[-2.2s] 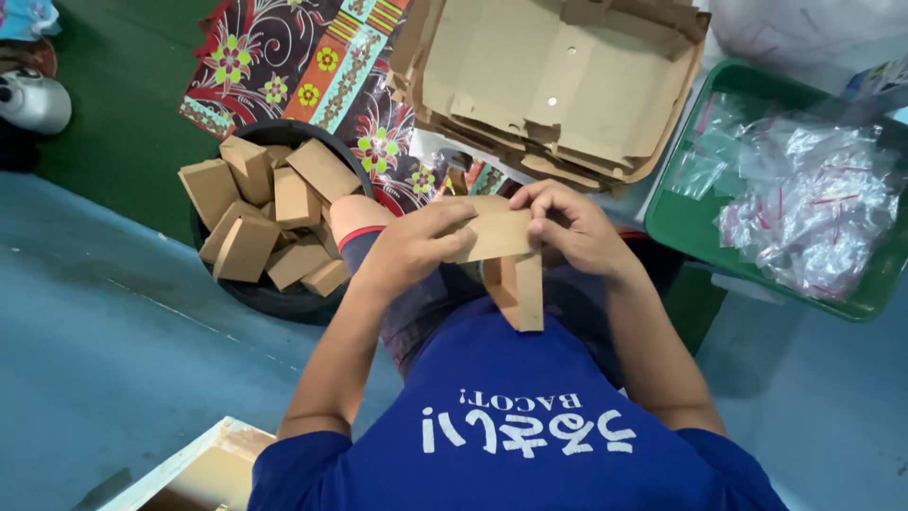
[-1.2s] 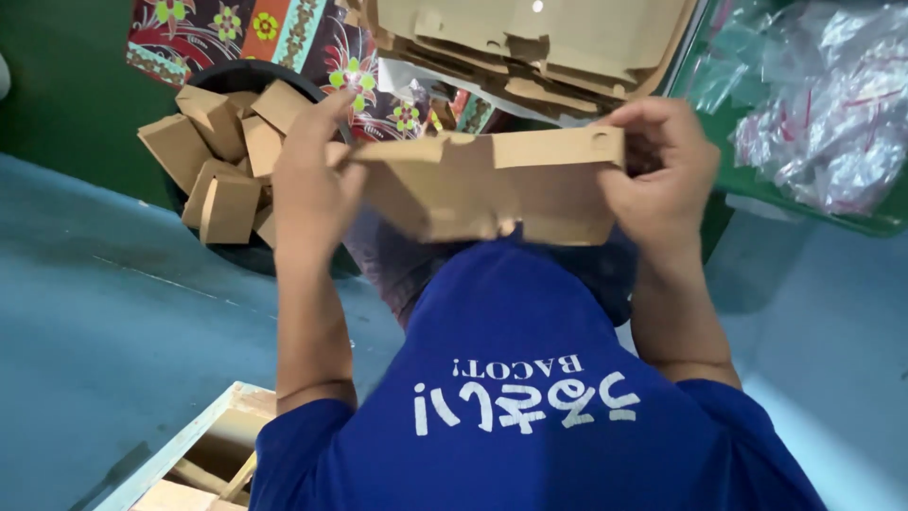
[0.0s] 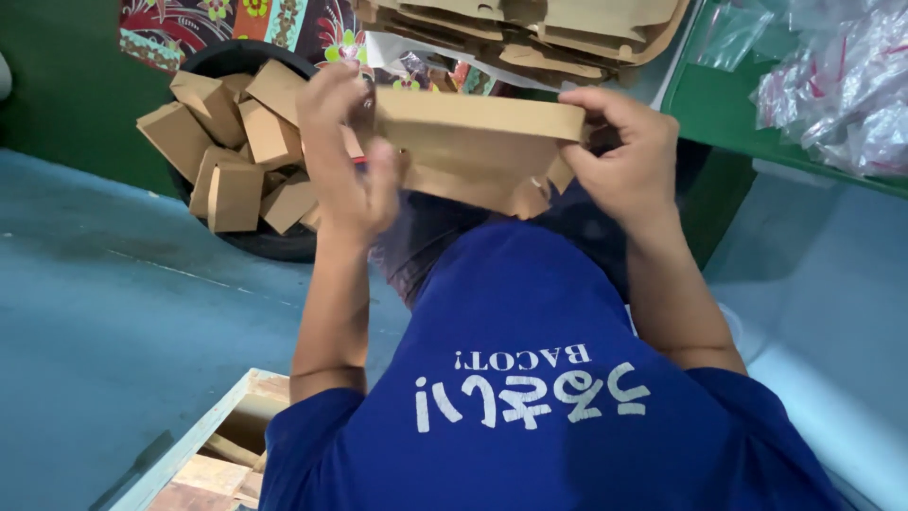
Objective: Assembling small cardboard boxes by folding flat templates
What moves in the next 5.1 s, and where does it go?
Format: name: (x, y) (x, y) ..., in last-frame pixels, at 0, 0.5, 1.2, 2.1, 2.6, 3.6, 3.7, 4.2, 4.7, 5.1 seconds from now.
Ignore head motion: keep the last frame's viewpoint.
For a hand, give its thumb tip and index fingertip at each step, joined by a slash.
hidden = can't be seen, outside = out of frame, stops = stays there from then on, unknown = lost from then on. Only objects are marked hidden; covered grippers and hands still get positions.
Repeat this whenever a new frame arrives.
brown cardboard box: (475, 146) (494, 146) (487, 168) (480, 171) (484, 153) outside outside outside outside outside
left hand: (388, 142)/(374, 90) (460, 140)/(461, 118) (479, 135)/(497, 110) (469, 122)/(478, 111) (466, 117)/(459, 97) (433, 10)/(423, 33) outside outside (320, 176)/(310, 175) (301, 189)/(279, 198)
right hand: (565, 132)/(561, 97) (534, 131)/(560, 91) (515, 132)/(508, 128) (490, 116)/(489, 137) (504, 112)/(515, 111) (704, 102)/(743, 98) (696, 93)/(729, 83) (570, 132)/(574, 133) (519, 193)/(516, 176) (568, 167)/(572, 152)

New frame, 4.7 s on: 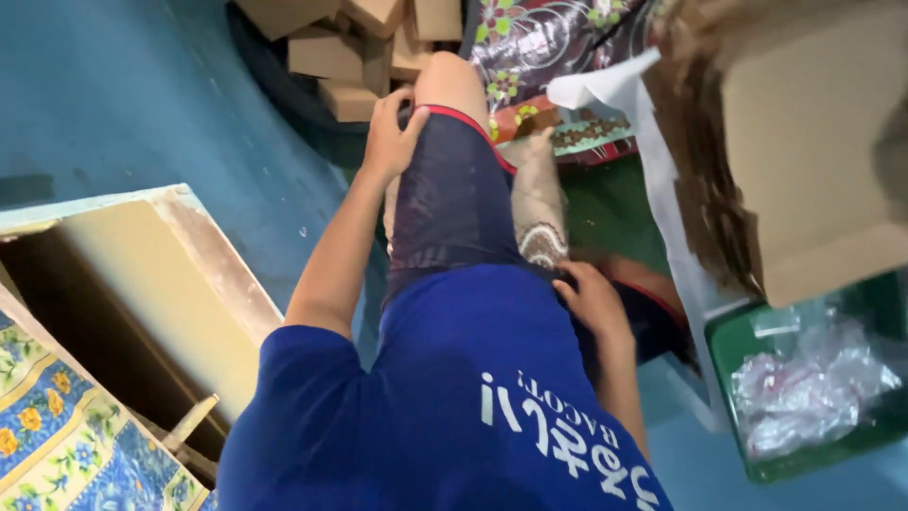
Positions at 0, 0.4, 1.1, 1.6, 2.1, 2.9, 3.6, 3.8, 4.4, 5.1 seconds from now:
brown cardboard box: (326, 54) (326, 54) outside outside (501, 73) (621, 305) (655, 352) (650, 343) (635, 343) (651, 327)
left hand: (427, 112)/(414, 98) (361, 80)/(331, 62) (314, 11)/outside (310, 26)/(309, 16) (492, 165)/(507, 156) (598, 251)/(615, 253) (610, 286)/(653, 273) (603, 295)/(648, 278) (582, 298)/(621, 269) (551, 220)/(602, 210)
right hand: (555, 283)/(560, 267) (591, 294)/(598, 285) (640, 318)/(655, 311) (629, 300)/(644, 293) (584, 173)/(576, 145) (617, 269)/(647, 230) (631, 291)/(649, 273) (622, 298)/(642, 275) (629, 292)/(635, 274) (663, 301)/(699, 289)

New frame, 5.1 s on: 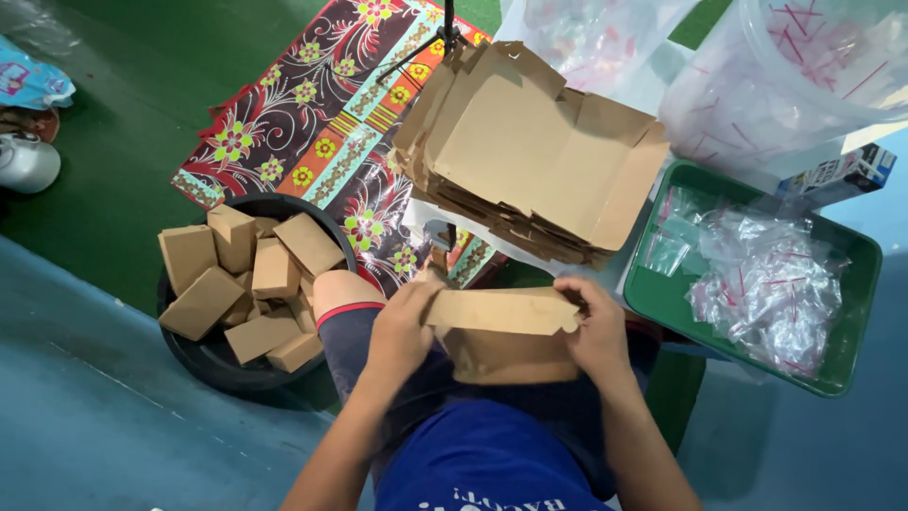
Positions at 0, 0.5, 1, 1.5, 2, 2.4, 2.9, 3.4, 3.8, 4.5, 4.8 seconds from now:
brown cardboard box: (506, 334) (503, 322) (502, 324) (506, 311) (506, 327) (505, 322) (507, 323) (514, 309) (507, 309) (509, 296) (484, 325)
left hand: (427, 319)/(445, 286) (478, 337)/(498, 313) (479, 344)/(489, 319) (454, 315)/(468, 297) (478, 324)/(491, 317) (476, 338)/(490, 306) (495, 352)/(487, 324) (431, 314)/(448, 292) (427, 283)/(430, 281) (411, 284)/(414, 260) (466, 307)/(476, 306)
right hand: (546, 310)/(554, 282) (515, 348)/(494, 306) (527, 344)/(495, 303) (548, 315)/(547, 287) (521, 346)/(522, 298) (534, 335)/(532, 316) (521, 326)/(525, 325) (557, 311)/(572, 321) (572, 308)/(585, 314) (589, 316)/(656, 290) (501, 354)/(528, 324)

